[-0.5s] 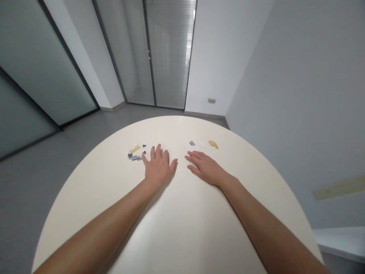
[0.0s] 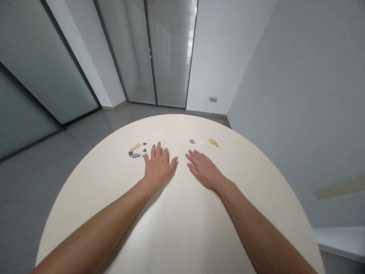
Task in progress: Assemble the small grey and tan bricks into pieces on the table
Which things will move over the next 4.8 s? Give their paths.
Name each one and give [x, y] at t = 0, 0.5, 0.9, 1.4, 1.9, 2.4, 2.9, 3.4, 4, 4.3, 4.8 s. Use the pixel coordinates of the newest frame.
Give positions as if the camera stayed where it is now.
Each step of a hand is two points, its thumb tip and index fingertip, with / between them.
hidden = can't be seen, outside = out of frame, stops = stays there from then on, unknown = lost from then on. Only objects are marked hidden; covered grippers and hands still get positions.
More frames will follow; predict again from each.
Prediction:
small grey brick: [143, 156] [182, 159] [183, 158] [185, 157] stops
left hand: [176, 159]/[169, 153] [179, 164]/[191, 152] [179, 160]/[183, 154] [182, 159]/[186, 157] [183, 156]/[183, 156] stops
right hand: [189, 165]/[185, 155] [189, 163]/[186, 156] [189, 163]/[186, 156] [188, 159]/[186, 160] [190, 156]/[187, 155] stops

